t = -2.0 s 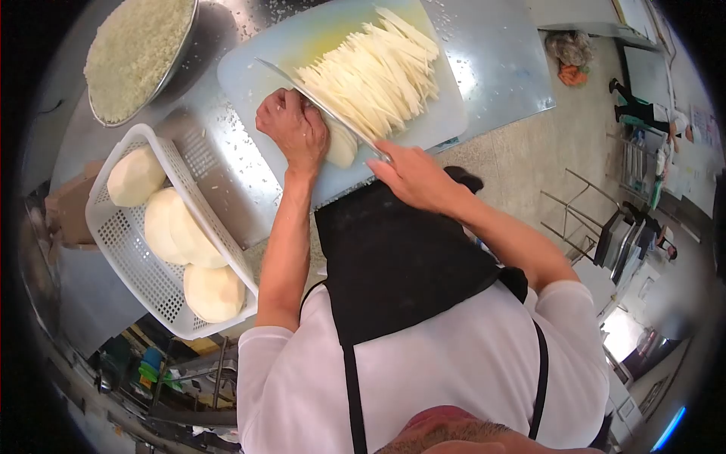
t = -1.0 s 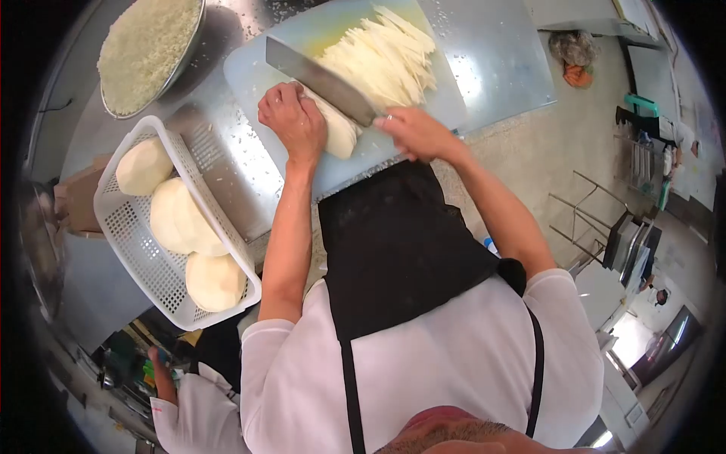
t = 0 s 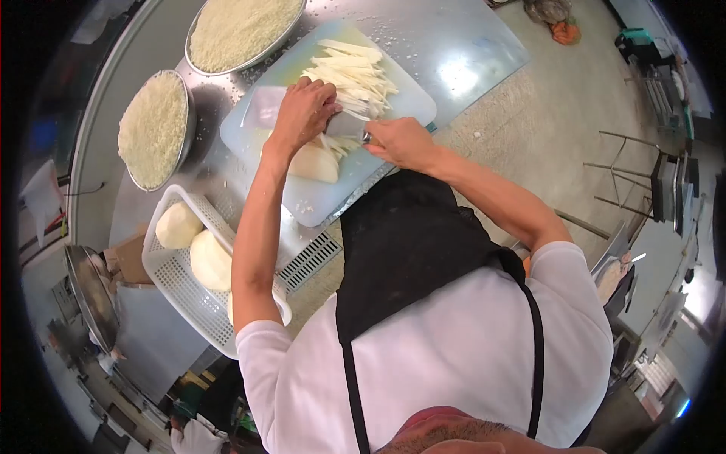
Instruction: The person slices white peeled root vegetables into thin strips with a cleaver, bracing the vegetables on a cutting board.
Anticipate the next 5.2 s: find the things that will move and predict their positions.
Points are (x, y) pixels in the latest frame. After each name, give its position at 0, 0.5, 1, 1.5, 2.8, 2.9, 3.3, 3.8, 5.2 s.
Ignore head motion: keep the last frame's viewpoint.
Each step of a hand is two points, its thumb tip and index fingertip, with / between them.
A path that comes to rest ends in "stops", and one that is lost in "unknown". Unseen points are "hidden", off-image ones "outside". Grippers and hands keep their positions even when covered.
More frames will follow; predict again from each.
cleaver with wooden handle: (335, 123) (305, 158) (339, 151) (337, 143) (300, 149) (297, 147) (288, 144) (287, 142) (285, 149)
stack of white root vegetable slices: (311, 162) hidden hidden hidden (297, 158) (296, 156) (299, 156) (304, 160) (305, 161)
pile of white vegetable strips: (351, 82) (353, 90) (343, 96) (333, 103) stops
left hand: (340, 105)/(328, 103) (343, 66)/(335, 68) (345, 50)/(345, 48) (249, 41)/(238, 35) (302, 160)/(295, 143) (303, 159)/(295, 143) (303, 159)/(296, 145) (302, 157)/(292, 146) (297, 161)/(286, 148)
right hand: (367, 150)/(376, 136) (369, 181)/(372, 163) (402, 173)/(405, 154) (411, 169)/(410, 153) (360, 187)/(365, 177) (353, 183)/(358, 171) (342, 180)/(354, 176) (333, 169)/(340, 159) (335, 185)/(350, 178)

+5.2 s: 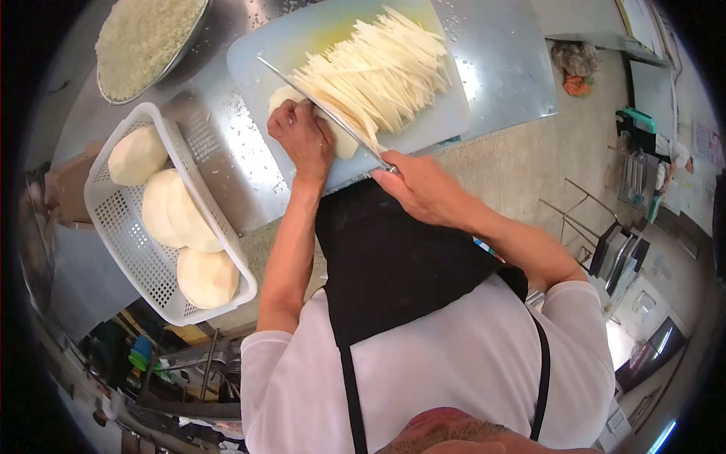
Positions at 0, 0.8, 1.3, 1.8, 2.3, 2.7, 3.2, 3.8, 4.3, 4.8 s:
cleaver with wooden handle: (323, 108) (330, 110) (323, 107) (311, 105) (305, 103) (304, 103) (307, 112) (305, 110) (305, 117) (300, 121)
stack of white root vegetable slices: (329, 126) (328, 122) (327, 122) (326, 125) (325, 129) (323, 129) (323, 131) (325, 132) (323, 135) (320, 139)
left hand: (315, 120)/(311, 102) (308, 117)/(309, 100) (305, 120)/(307, 102) (303, 119)/(304, 103) (299, 122)/(301, 107) (300, 123)/(300, 108) (298, 126)/(298, 109) (297, 128)/(297, 113) stops
right hand: (376, 175)/(385, 170) (394, 174)/(396, 162) (379, 164)/(381, 151) (365, 158)/(370, 148) (356, 154)/(361, 144) (359, 160)/(362, 147) (367, 176)/(372, 167) (358, 163)/(363, 151) (361, 175)/(364, 161) (351, 168)/(360, 160)

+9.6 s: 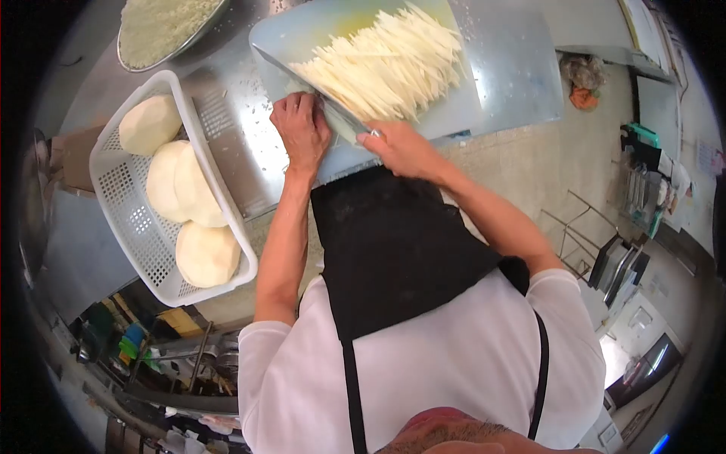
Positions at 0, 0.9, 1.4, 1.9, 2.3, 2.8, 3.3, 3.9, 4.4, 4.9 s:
cleaver with wooden handle: (310, 90) (308, 103) (304, 100) (320, 97) (329, 99) (373, 75) (361, 128) (486, 48) (481, 82) (484, 88)
pile of white vegetable strips: (382, 66) (382, 66) (382, 66) (382, 66) (382, 66) (408, 57) (408, 64) (376, 62) (402, 54) (406, 58)
left hand: (315, 110)/(316, 97) (300, 117)/(305, 105) (301, 118)/(305, 106) (322, 130)/(321, 123) (335, 127)/(331, 120) (391, 118)/(380, 112) (416, 68)/(408, 59) (347, 86)/(311, 101) (368, 33)/(324, 23) (419, 123)/(413, 114)
right hand: (360, 134)/(369, 134) (364, 152)/(373, 152) (358, 139)/(367, 146) (372, 151)/(382, 154) (388, 157)/(390, 151) (423, 143)/(430, 128) (424, 173)/(430, 159) (502, 91)/(502, 77) (477, 136)/(466, 126) (494, 126)/(491, 136)

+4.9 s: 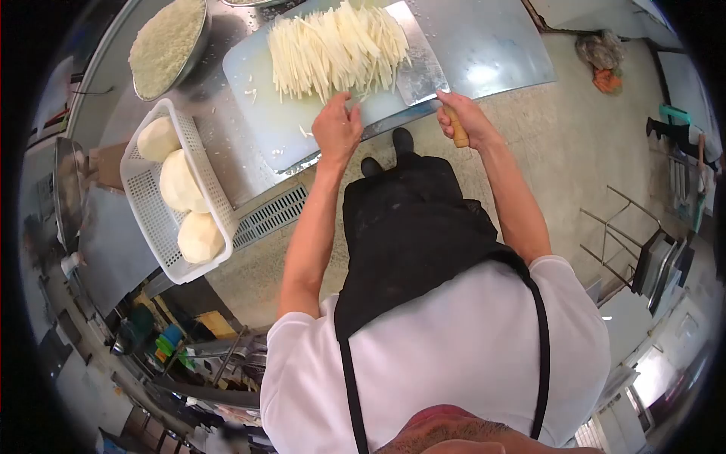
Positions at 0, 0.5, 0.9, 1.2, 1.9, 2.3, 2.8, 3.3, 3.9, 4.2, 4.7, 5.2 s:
left hand: (359, 106)/(352, 98) (345, 123)/(338, 125) (306, 136)/(292, 134) (281, 122)/(278, 122) (286, 54)/(266, 50) (311, 24)/(301, 33) outside/(271, 12) (379, 81)/(370, 80) (342, 63)/(336, 67) (397, 96)/(391, 98) (330, 72)/(329, 78) (402, 38)/(330, 19)
right hand: (437, 90)/(442, 104) (434, 89)/(434, 99) (433, 88)/(431, 102) (432, 88)/(424, 101) (431, 98)/(430, 108) (434, 100)/(438, 113) (435, 105)/(434, 116) (435, 104)/(434, 114) (436, 102)/(435, 112) (440, 98)/(443, 111) (436, 104)/(438, 113) (433, 108)/(437, 121)

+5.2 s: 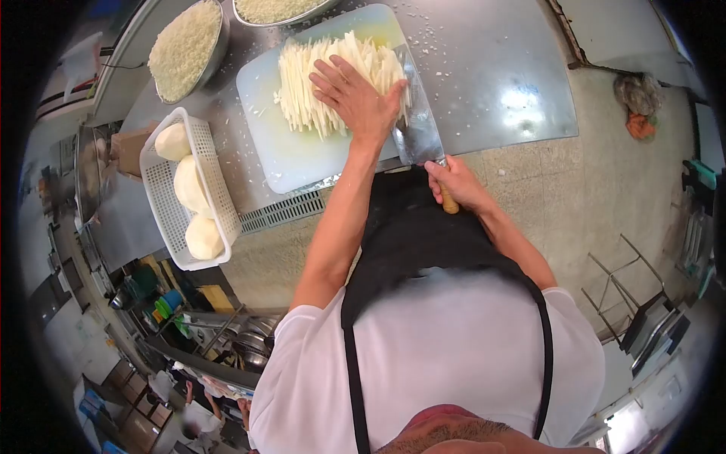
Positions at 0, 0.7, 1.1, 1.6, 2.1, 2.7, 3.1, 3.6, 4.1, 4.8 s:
cleaver with wooden handle: (415, 109) (420, 113) (414, 117) (349, 141) (373, 48) (375, 91) (349, 72) (336, 83) (356, 70) (355, 85)
pile of white vegetable strips: (337, 83) (336, 80) (337, 78) (303, 92) (308, 94) (314, 105) (317, 104) (306, 111) stops
left hand: (407, 81)/(331, 57) (406, 93)/(322, 63) (404, 99)/(317, 60) (332, 132)/(261, 109) (329, 126)/(263, 104) (271, 101)/(270, 103) (276, 91)/(270, 87) (278, 37)/(287, 38) (305, 31)/(314, 29) (259, 80)/(248, 78)
right hand: (426, 163)/(430, 174) (447, 147)/(443, 158) (434, 152)/(431, 155) (381, 192)/(386, 185) (402, 112)/(417, 98) (362, 161)/(380, 146) (357, 143)/(372, 123) (354, 156)/(359, 138) (367, 143)/(368, 128) (357, 164)/(370, 144)

